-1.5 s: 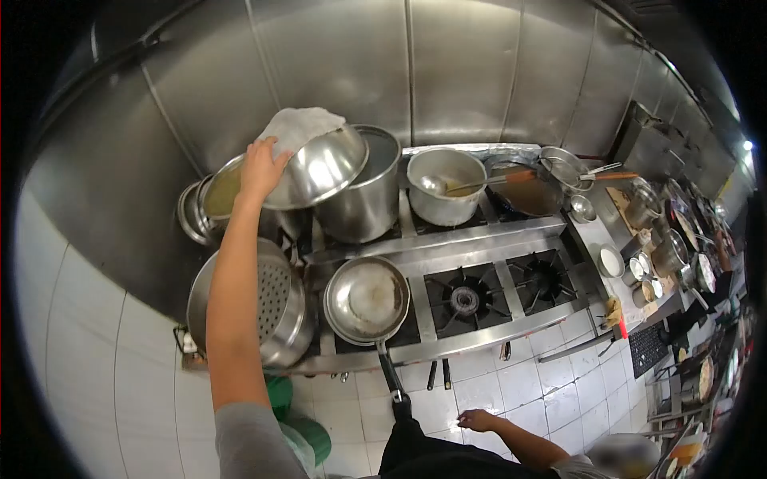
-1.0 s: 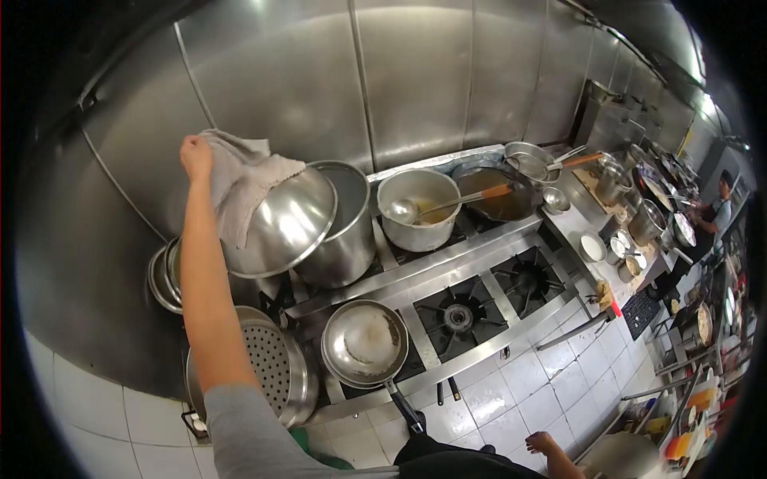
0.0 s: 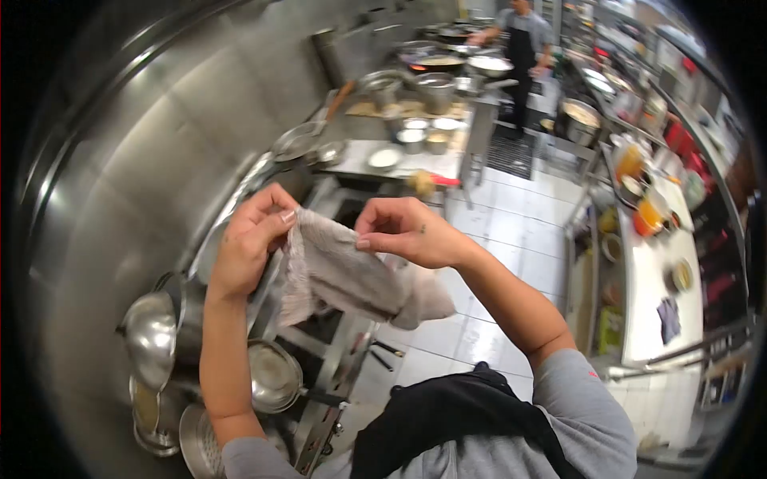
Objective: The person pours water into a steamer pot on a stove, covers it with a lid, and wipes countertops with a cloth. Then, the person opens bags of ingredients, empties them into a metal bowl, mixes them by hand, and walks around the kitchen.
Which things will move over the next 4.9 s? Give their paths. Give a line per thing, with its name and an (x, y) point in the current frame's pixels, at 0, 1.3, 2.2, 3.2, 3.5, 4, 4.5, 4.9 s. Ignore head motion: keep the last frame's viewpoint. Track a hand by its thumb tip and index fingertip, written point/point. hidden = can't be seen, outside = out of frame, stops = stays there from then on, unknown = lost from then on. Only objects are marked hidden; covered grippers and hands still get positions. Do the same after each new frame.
grey cloth: (354, 273) (672, 253) (703, 320) (744, 295) hidden hidden (734, 300) (728, 281)
left hand: (291, 210)/(293, 215) (669, 228)/(680, 209) (668, 317)/(678, 322) unknown
right hand: (365, 241)/(366, 237) (688, 215)/(686, 217) (734, 333)/(737, 324) unknown

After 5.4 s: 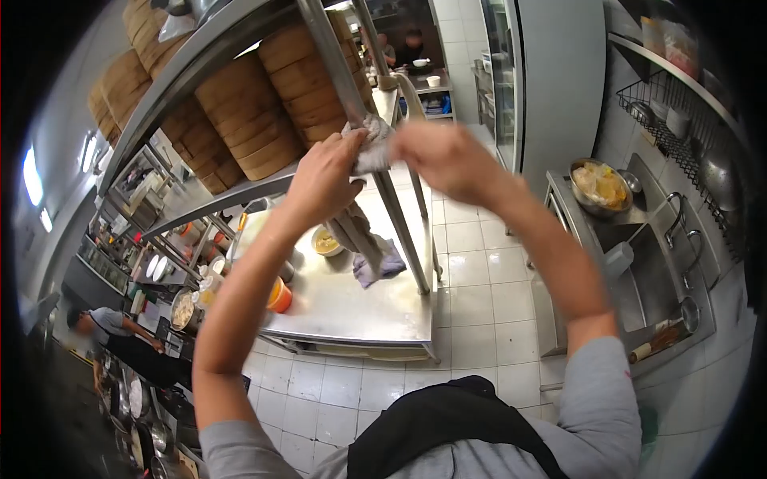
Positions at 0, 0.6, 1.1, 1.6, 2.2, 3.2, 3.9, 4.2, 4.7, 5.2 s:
grey cloth: (360, 192) (360, 203) (348, 197) (319, 188) (361, 301) hidden hidden hidden hidden hidden
translucent plastic jug: (617, 259) (617, 259) (617, 259) (617, 259) (617, 259) (617, 259) (617, 259) (617, 260) (624, 268) (670, 285)
left hand: (354, 175)/(363, 132) (344, 148)/(337, 124) (350, 168)/(351, 135) (319, 150)/(315, 146) (351, 230)/(351, 236) (658, 243)/(656, 256) (647, 255)/(641, 259) (619, 265)/(613, 265) (633, 262)/(629, 261) (682, 261)/(674, 262)
right hand: (400, 156)/(403, 148) (379, 137)/(379, 125) (378, 170)/(389, 178) (440, 149)/(449, 151) (346, 153)/(335, 125) (589, 370)/(591, 367) (585, 366)/(585, 372) (579, 371)/(579, 378) (542, 417)/(537, 423) (444, 464)/(439, 462)

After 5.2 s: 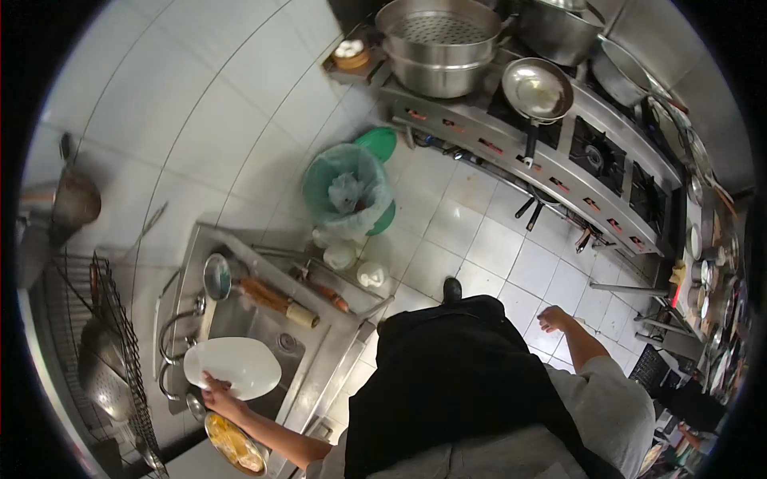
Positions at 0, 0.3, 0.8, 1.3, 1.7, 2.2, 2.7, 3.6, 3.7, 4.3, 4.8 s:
translucent plastic jug: (235, 366) (228, 276) (339, 40) (384, 17) (387, 15) (377, 18) (374, 20) (368, 23) stops
left hand: (204, 371)/(214, 376) (171, 276)/(182, 297) (303, 19)/(301, 35) outside/(380, 2) (404, 3)/(387, 8) (400, 8)/(379, 9) (401, 9)/(380, 11) stops
right hand: (536, 313)/(538, 316) (558, 273)/(557, 274) (570, 232)/(569, 235) (528, 304)/(524, 309) (532, 286)/(528, 290) (532, 280)/(529, 284) (528, 279)/(525, 283) (526, 274)/(522, 277) stops

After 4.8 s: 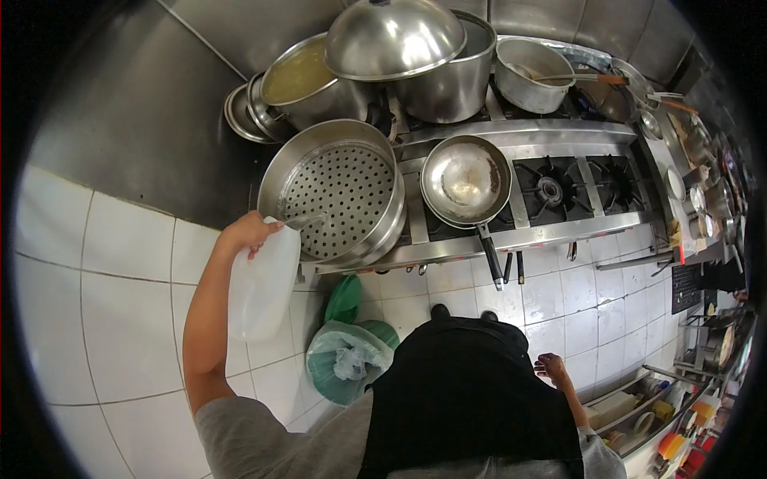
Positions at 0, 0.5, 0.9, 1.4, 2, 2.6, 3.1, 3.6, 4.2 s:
translucent plastic jug: (264, 281) (264, 279) (265, 275) (265, 273) (236, 251) (348, 461) outside outside outside
left hand: (282, 221)/(260, 239) (284, 220)/(261, 236) (289, 219)/(265, 233) (294, 221)/(268, 233) (296, 225)/(289, 217) (306, 432)/(307, 440) outside outside outside
right hand: (539, 354)/(537, 355) (536, 356)/(534, 357) (535, 357)/(534, 358) (537, 359)/(534, 360) (548, 358)/(547, 358) (564, 310)/(563, 312) (526, 309)/(526, 311) (482, 361)/(487, 362) (503, 362)/(506, 358)

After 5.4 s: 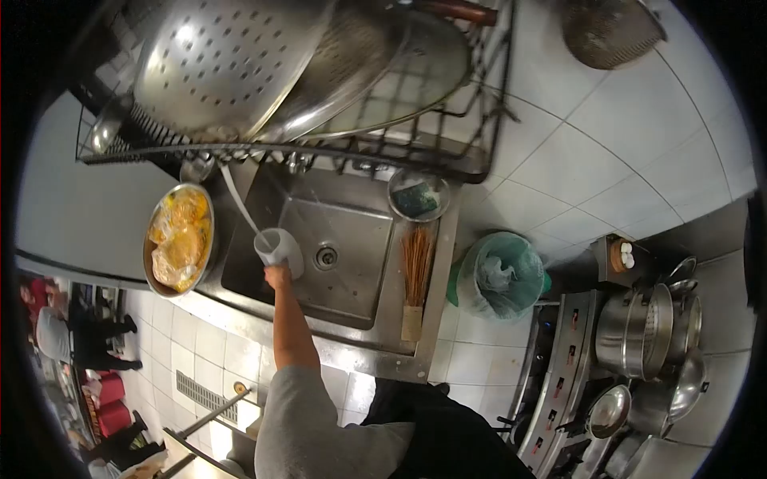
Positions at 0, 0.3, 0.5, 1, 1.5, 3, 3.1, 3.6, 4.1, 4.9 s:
translucent plastic jug: (280, 253) (284, 251) (280, 253) (280, 253) (280, 253) (280, 253) (280, 253) (280, 253) (283, 256) (593, 343)
left hand: (282, 252)/(272, 263) (297, 257)/(283, 247) (436, 286)/(433, 269) (578, 404)/(579, 402) (586, 417)/(586, 415) (274, 193)/(291, 198) (280, 166)/(296, 178) (296, 168)/(303, 173) (278, 246)/(276, 248) (631, 288)/(620, 277)
right hand: (488, 446)/(485, 444) (481, 440)/(476, 439) (478, 439)/(475, 437) (478, 473)/(473, 472) (494, 469)/(491, 467) (494, 416)/(489, 416) (488, 427)/(483, 426) (484, 436)/(485, 440) (479, 427)/(477, 427) (483, 431)/(478, 429)

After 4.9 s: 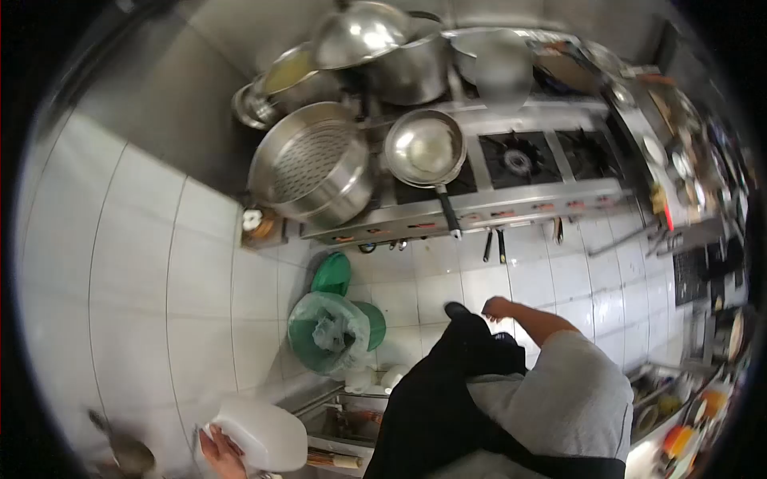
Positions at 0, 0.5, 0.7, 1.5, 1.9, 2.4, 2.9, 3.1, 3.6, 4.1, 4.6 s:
translucent plastic jug: (260, 435) (263, 242) (264, 216) (258, 197) (194, 194) (221, 444) outside outside outside stops
left hand: (211, 426)/(214, 426) (231, 197)/(224, 214) (250, 168)/(237, 180) (270, 170)/(254, 171) (249, 162)/(242, 156) (217, 441)/(215, 445) outside outside outside (388, 344)/(386, 342) (424, 400)/(423, 408)
right hand: (483, 313)/(484, 315) (521, 318)/(525, 326) (523, 325)/(524, 333) (529, 319)/(530, 324) (529, 321)/(528, 325) (505, 298)/(507, 299) (431, 326)/(435, 327) (446, 327)/(451, 328) (495, 325)/(498, 328) (350, 12)/(358, 9) (337, 2)/outside

